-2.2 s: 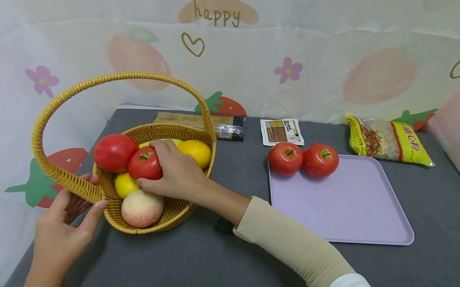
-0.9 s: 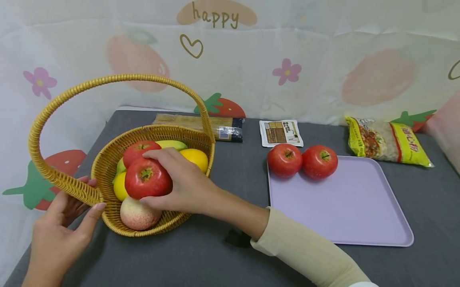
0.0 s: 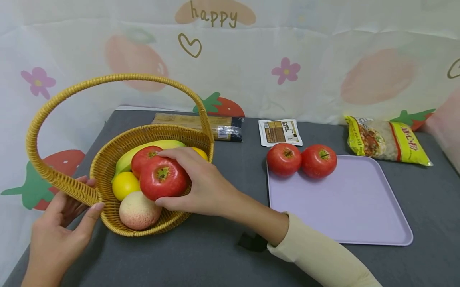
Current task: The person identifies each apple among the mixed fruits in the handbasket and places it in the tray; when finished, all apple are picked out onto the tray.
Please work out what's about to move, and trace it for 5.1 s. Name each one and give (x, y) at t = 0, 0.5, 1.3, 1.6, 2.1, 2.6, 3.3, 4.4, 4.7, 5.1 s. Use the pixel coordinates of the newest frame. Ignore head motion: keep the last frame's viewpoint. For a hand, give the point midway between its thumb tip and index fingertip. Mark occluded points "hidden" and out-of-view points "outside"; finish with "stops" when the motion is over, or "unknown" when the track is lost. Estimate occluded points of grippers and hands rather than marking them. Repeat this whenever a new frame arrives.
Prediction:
red apple: (164, 179) (174, 178) (191, 180) (199, 182) (211, 185) (218, 186) (231, 185) (265, 174) (272, 174) (280, 172)
right hand: (160, 176) (171, 175) (187, 178) (194, 178) (205, 181) (213, 183) (226, 182) (258, 172) (264, 171) (273, 169)

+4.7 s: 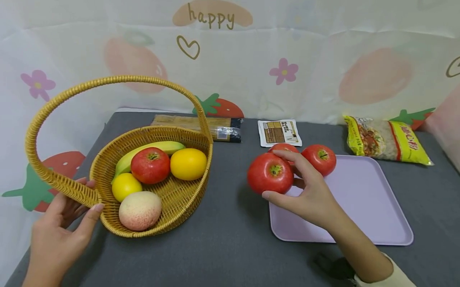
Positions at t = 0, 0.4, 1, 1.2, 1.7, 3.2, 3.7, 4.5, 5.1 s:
red apple: (270, 175) (278, 172) (294, 167) (298, 166) (314, 161) (365, 148) (360, 162) stops
right hand: (262, 171) (272, 169) (287, 164) (290, 162) (305, 158) (357, 141) (349, 152) (353, 146) (286, 157)

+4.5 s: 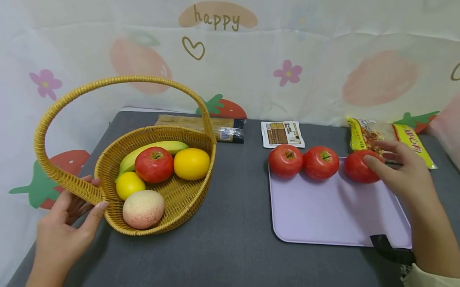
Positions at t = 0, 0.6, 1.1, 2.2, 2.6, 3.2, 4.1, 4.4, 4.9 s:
red apple: (155, 165) (155, 165) (155, 165) (155, 165) (150, 165) (149, 165) (140, 173) (144, 173) (153, 177)
right hand: (356, 148) (289, 158) (241, 162) (158, 167) (149, 166) (144, 163) (139, 172) (142, 171) (150, 175)

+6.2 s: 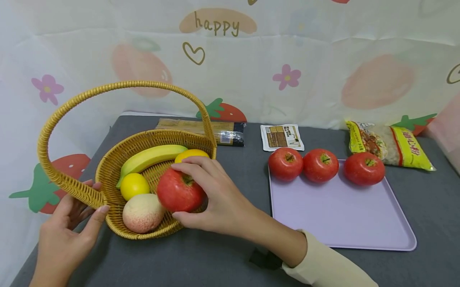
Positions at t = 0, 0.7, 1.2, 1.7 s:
red apple: (180, 191) (194, 195) (217, 193) (243, 189)
right hand: (174, 189) (186, 193) (209, 191) (233, 188)

